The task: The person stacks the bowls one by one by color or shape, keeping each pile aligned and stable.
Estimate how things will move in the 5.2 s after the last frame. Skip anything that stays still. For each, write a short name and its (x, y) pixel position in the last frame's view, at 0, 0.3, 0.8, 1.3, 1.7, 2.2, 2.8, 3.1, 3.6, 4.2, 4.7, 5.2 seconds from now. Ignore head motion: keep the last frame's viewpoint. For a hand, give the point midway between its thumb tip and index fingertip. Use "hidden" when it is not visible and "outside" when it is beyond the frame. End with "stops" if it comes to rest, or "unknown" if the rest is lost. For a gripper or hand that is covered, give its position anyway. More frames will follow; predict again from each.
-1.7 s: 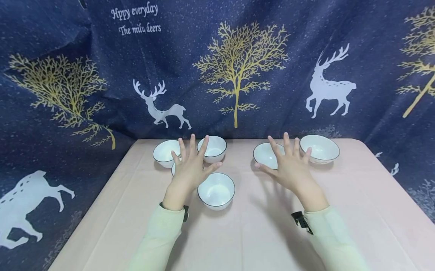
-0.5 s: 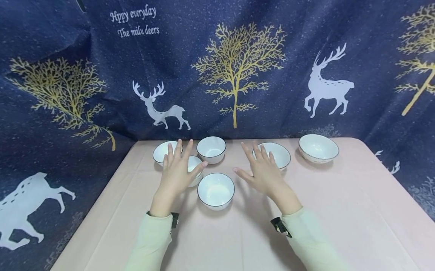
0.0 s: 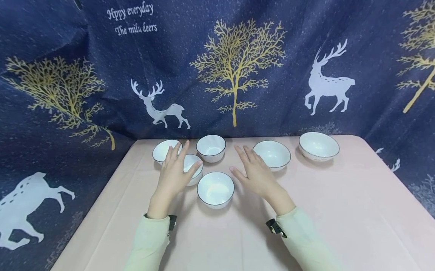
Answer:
left hand: (193, 152) (192, 154) (189, 155) (180, 155) (174, 156) (166, 160) (169, 167) (172, 170) (172, 170) (173, 164) stops
right hand: (233, 157) (230, 160) (227, 164) (227, 168) (227, 170) (227, 175) stops

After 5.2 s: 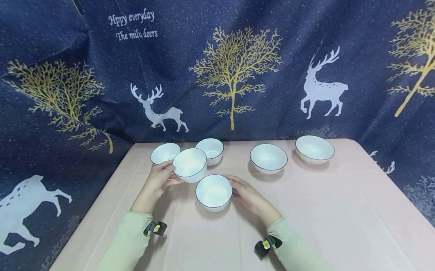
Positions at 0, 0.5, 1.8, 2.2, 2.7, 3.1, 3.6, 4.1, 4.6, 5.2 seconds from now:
small white bowl with dark rim: (190, 165) (194, 167) (208, 179) (210, 182) (212, 187) stops
left hand: (173, 165) (176, 166) (191, 175) (193, 177) (195, 180) (197, 180) (197, 182) (196, 182) (194, 182) (181, 167)

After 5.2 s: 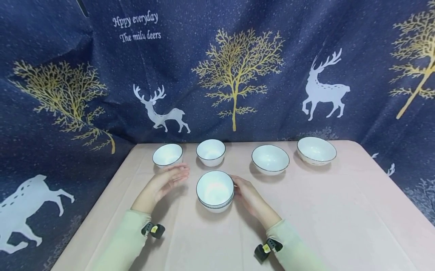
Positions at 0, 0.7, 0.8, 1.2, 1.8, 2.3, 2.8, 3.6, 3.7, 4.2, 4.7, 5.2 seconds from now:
small white bowl with dark rim: (168, 157) (168, 157) (168, 157) (168, 157) (168, 157) (168, 158) (169, 157) (169, 158) (170, 157) (180, 158) (190, 161) (202, 166)
left hand: (183, 168) (138, 147) (137, 149) (140, 156) (151, 160) (156, 162) (157, 163) (156, 163) (157, 162) (166, 160) (174, 162) (183, 164)

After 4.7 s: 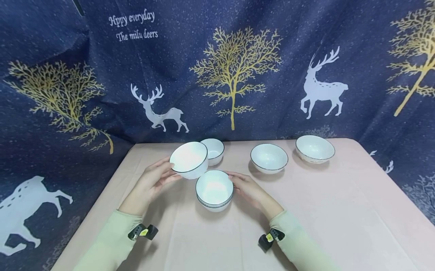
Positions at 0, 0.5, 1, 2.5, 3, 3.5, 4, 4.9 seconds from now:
small white bowl with dark rim: (189, 160) (200, 165) (207, 173) (213, 184) stops
left hand: (172, 162) (182, 164) (187, 171) (195, 177) (196, 178) (195, 178) (191, 169) (182, 146)

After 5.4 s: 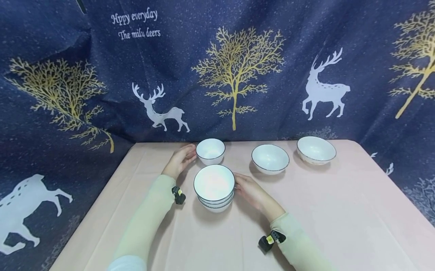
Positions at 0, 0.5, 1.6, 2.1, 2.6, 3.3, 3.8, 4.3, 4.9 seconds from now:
small white bowl with dark rim: (211, 151) (211, 152) (209, 151) (205, 149) (203, 145) (205, 150) (207, 151) (210, 158) (212, 169)
left hand: (192, 147) (198, 152) (195, 150) (190, 149) (186, 145) (185, 146) (187, 146) (190, 151) (193, 162)

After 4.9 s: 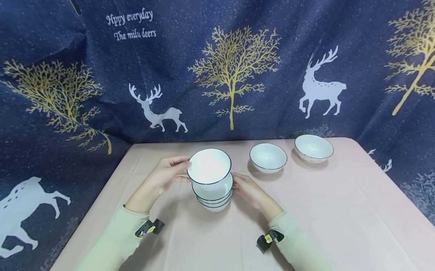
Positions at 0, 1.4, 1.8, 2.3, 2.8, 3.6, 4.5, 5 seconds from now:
small white bowl with dark rim: (209, 169) (212, 179) stops
left hand: (190, 162) (195, 168) (196, 170) (195, 170) (195, 169) (196, 165) (209, 158) (233, 160)
right hand: (228, 175) (227, 174) (227, 174) (228, 175) (229, 175) (234, 176) (240, 172) (252, 166)

